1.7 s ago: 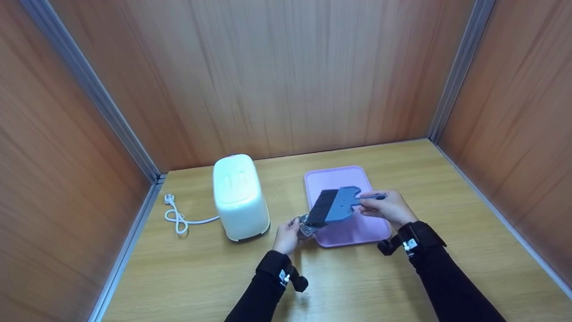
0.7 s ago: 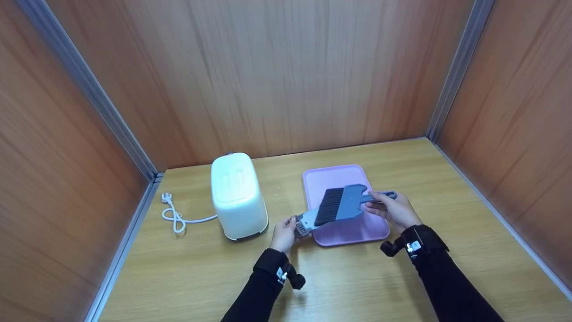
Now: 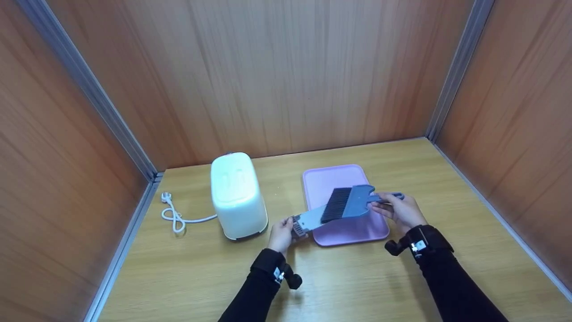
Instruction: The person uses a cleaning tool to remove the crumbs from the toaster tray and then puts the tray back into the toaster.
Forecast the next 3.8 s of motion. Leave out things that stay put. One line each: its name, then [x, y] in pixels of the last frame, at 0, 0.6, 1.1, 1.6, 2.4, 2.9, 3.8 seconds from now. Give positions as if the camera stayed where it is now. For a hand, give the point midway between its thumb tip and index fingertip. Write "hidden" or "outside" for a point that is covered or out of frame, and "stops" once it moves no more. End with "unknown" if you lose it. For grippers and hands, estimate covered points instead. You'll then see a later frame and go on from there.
blue hand brush with black bristles: [356, 201] [365, 202] [373, 204] [376, 205] [367, 194] [341, 202] [341, 207]
right hand: [374, 194] [384, 196] [392, 198] [395, 200] [389, 189] [361, 196] [358, 201]

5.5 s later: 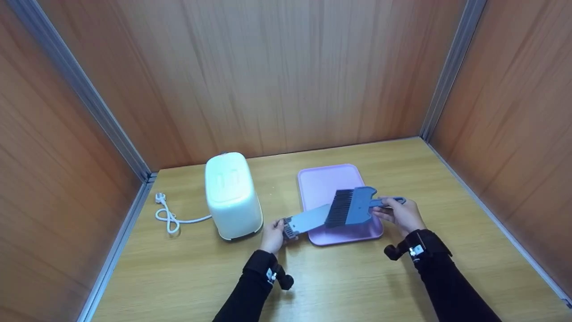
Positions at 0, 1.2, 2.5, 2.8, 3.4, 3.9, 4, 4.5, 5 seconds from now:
blue hand brush with black bristles: [358, 205] [368, 204] [360, 193] [361, 195] [363, 197] [363, 198] [363, 198] [366, 198] [357, 191]
right hand: [377, 199] [388, 198] [379, 190] [380, 191] [381, 192] [382, 192] [382, 193] [385, 193] [376, 186]

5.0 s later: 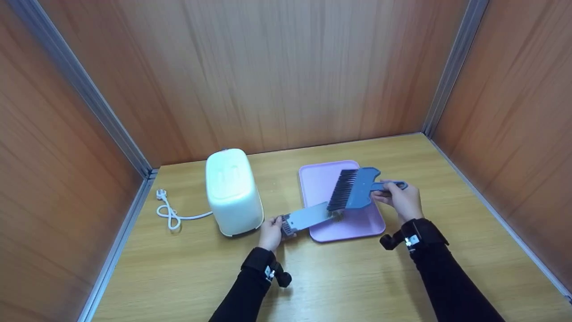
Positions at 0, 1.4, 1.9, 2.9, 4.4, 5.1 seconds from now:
blue hand brush with black bristles: [360, 188] [331, 201] [343, 198] [358, 196] [366, 187] [338, 193]
right hand: [380, 183] [349, 193] [360, 190] [375, 188] [384, 182] [357, 186]

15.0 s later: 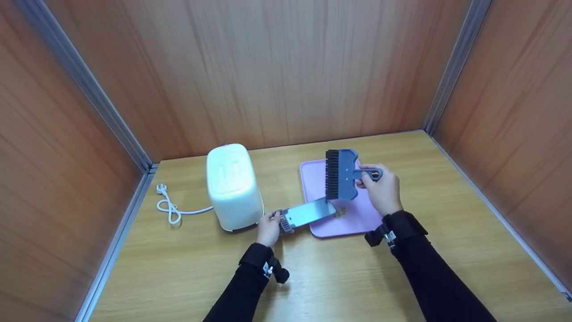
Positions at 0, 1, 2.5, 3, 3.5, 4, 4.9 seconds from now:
blue hand brush with black bristles: [346, 174] [349, 186] [352, 183] [327, 186] [326, 195] [340, 192] [348, 188]
metal toaster crumb tray: [307, 213] [304, 211] [305, 212] [308, 216] [295, 216] [305, 213] [304, 212]
right hand: [359, 170] [360, 180] [362, 176] [347, 179] [343, 187] [353, 183] [359, 181]

